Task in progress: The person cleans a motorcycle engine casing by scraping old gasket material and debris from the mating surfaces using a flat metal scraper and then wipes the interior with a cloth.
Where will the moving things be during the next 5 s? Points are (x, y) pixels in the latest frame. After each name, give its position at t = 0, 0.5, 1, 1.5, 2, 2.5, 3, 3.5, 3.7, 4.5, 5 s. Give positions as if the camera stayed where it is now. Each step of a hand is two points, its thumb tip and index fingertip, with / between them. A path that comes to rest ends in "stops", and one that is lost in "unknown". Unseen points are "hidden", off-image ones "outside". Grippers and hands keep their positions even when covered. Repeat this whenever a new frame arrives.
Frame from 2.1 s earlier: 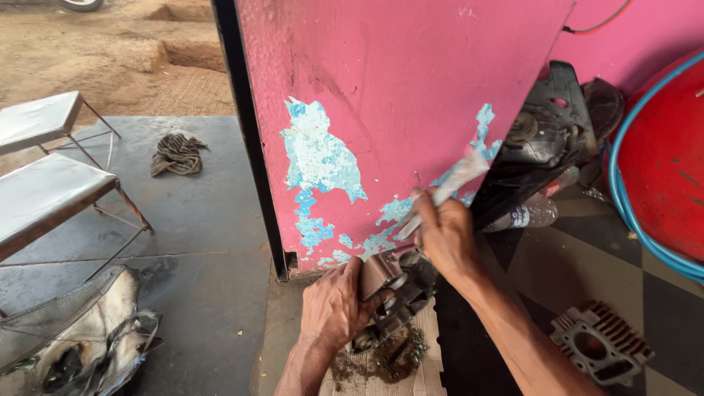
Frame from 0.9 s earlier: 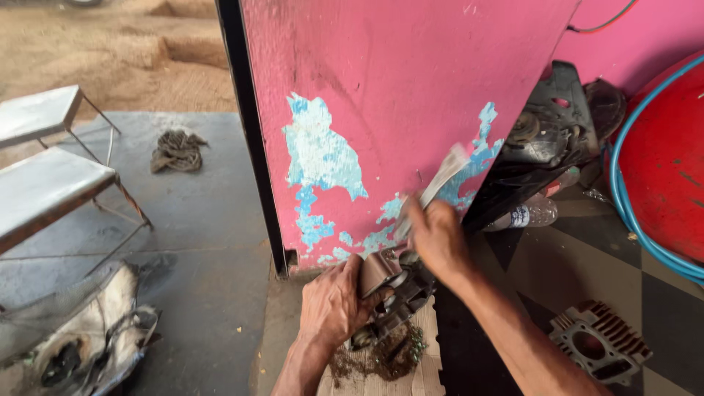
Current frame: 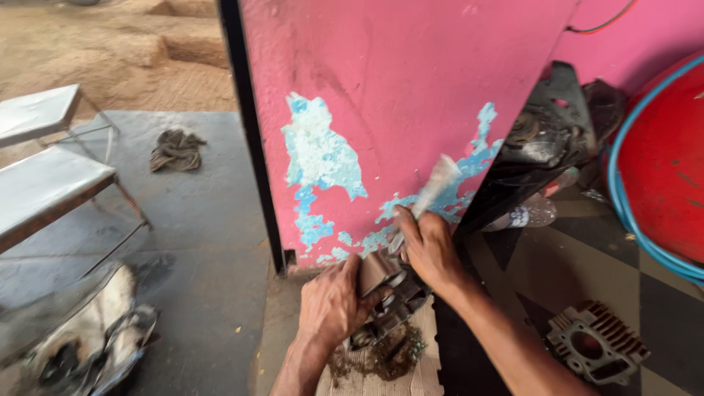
flat metal scraper: (424, 202) (414, 201) (414, 201) (422, 197) (429, 196) (441, 200) (457, 278) (437, 284) (435, 272) (464, 252) (443, 272)
left hand: (390, 291)/(357, 273) (391, 292)/(358, 270) (390, 293)/(359, 270) (388, 290)/(358, 265) (389, 292)/(357, 272) (389, 292)/(358, 269) (389, 291)/(354, 273) (388, 288)/(355, 275) (373, 293)/(354, 263) (374, 301)/(360, 268) (386, 279)/(355, 265)
right hand: (393, 222)/(389, 215) (386, 210)/(391, 238) (391, 218)/(386, 240) (393, 216)/(387, 233) (401, 215)/(388, 224) (414, 215)/(410, 235) (457, 300)/(442, 258) (444, 300)/(428, 274) (453, 289)/(424, 266) (481, 276)/(456, 246) (461, 290)/(444, 274)

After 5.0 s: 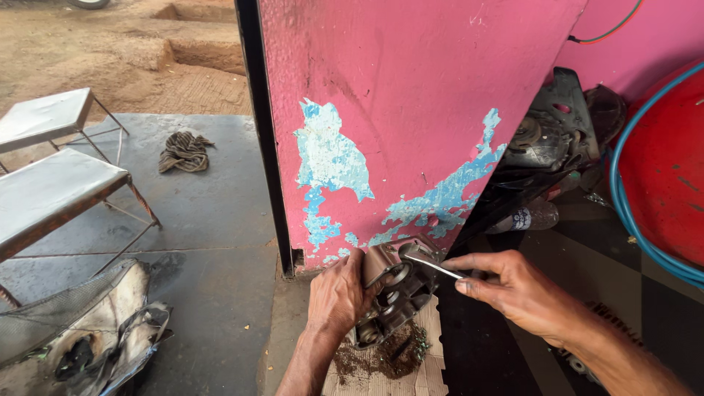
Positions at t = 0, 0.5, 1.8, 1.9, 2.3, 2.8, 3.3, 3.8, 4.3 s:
metal engine crankcase half: (394, 290) (398, 285) (361, 317) (370, 317) (376, 315) (345, 331) (335, 329) (352, 335) (355, 337)
flat metal scraper: (445, 271) (433, 272) (443, 360) (442, 361) (457, 362) (458, 357) (442, 360) (438, 368) (422, 367)
left hand: (389, 278)/(359, 264) (383, 288)/(366, 269) (374, 279)/(382, 267) (372, 296)/(381, 254) (374, 301)/(354, 270) (375, 289)/(359, 268) (380, 305)/(376, 280) (402, 339)/(380, 322) (395, 343)/(385, 347)
right hand: (462, 289)/(446, 273) (443, 280)/(429, 264) (454, 383)/(452, 368) (451, 381)/(450, 365) (462, 380)/(458, 361) (464, 368)/(454, 360) (450, 379)/(440, 365) (443, 379)/(434, 368) (427, 379)/(418, 364)

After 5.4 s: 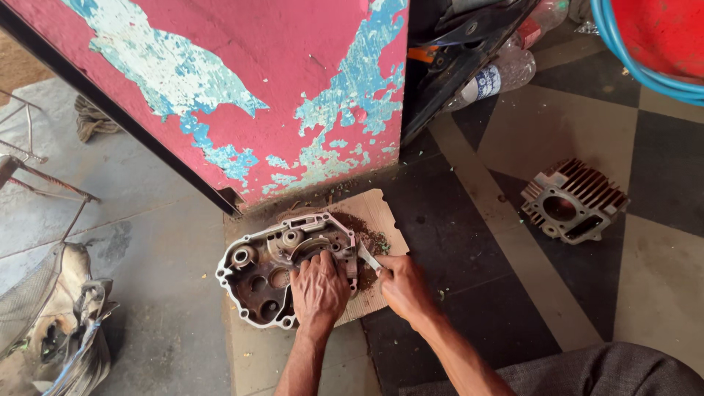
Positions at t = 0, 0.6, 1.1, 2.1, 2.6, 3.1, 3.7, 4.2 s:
flat metal scraper: (375, 265) (374, 259) (376, 260) (366, 254) (400, 280) (417, 269) (410, 276) (403, 279)
left hand: (341, 263)/(330, 266) (340, 264)/(331, 266) (339, 265)/(331, 268) (331, 263)/(326, 262) (333, 268)/(330, 268) (375, 334)/(354, 288) (382, 344)/(382, 312) (298, 297)/(278, 280)
right hand: (380, 269)/(371, 261) (379, 263)/(373, 254) (386, 270)/(377, 264) (365, 272)/(365, 266) (406, 290)/(399, 285) (424, 281)/(418, 279) (406, 290)/(410, 279) (402, 295)/(404, 282)

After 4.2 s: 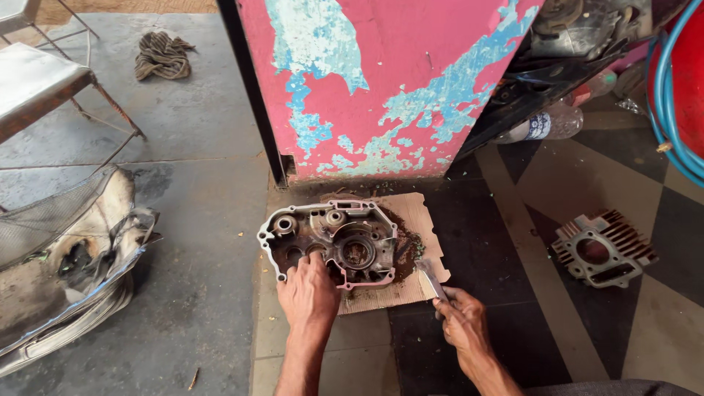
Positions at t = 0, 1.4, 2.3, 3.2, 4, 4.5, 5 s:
metal engine crankcase half: (328, 245) (360, 209) (379, 244) (375, 255) (377, 250) (373, 246) (373, 245)
flat metal scraper: (437, 288) (444, 273) (461, 251) (472, 262) (456, 277) (439, 257) (426, 240)
left hand: (335, 283)/(319, 262) (286, 210)/(326, 196) (325, 241)/(342, 266) (359, 303)/(357, 306) (419, 320)/(416, 290) (414, 317)/(417, 282) (411, 317)/(417, 279)
right hand: (434, 303)/(435, 291) (443, 258)/(429, 260) (456, 257)/(451, 268) (467, 276)/(468, 277) (460, 296)/(461, 277) (440, 267)/(439, 247) (432, 248)/(429, 232)

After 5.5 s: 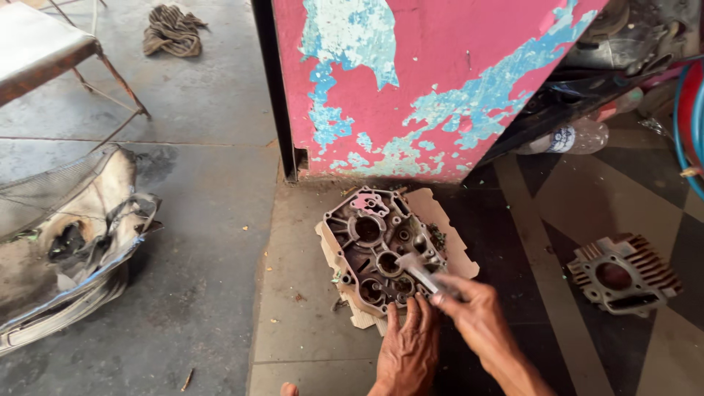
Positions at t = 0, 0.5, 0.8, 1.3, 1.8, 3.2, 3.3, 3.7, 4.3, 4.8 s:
flat metal scraper: (426, 278) (379, 272) (374, 264) (457, 253) (500, 282) stops
small metal blade: hidden hidden hidden hidden (436, 249) (379, 235) stops
left hand: (432, 344)/(431, 305) (437, 357)/(440, 321) (435, 352)/(438, 317) (412, 327)/(414, 295) (399, 319)/(400, 303) (407, 315)/(408, 290) (408, 314)/(410, 291) (404, 318)/(406, 296) (405, 316)/(403, 293) (394, 309)/(399, 286)
right hand: (436, 300)/(431, 281) (391, 285)/(388, 271) (388, 282)/(385, 266) (462, 271)/(466, 257) (436, 250)/(437, 243) (378, 237)/(380, 226) (374, 237)/(377, 227) (374, 234)/(381, 219) (373, 237)/(376, 226) (374, 232)/(378, 226)

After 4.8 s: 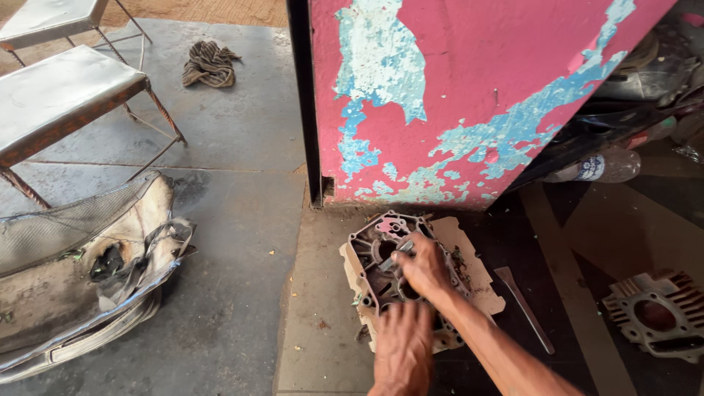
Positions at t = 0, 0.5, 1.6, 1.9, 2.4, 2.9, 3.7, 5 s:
small metal blade: (396, 256) (394, 269) hidden hidden (386, 254) (384, 249) (455, 267) (409, 254)
left hand: (414, 333)/(420, 309) (383, 307)/(364, 291) (380, 297)/(353, 271) (374, 296)/(350, 275) (374, 292)/(368, 278) (371, 277)/(360, 270) (375, 274)/(365, 268) (377, 273)/(364, 263)
right hand: (394, 253)/(398, 247) (390, 267)/(391, 263) (392, 270)/(386, 274) (393, 263)/(386, 268) (395, 264)/(386, 263) (401, 258)/(390, 258) (461, 279)/(456, 268) (424, 260)/(415, 256)

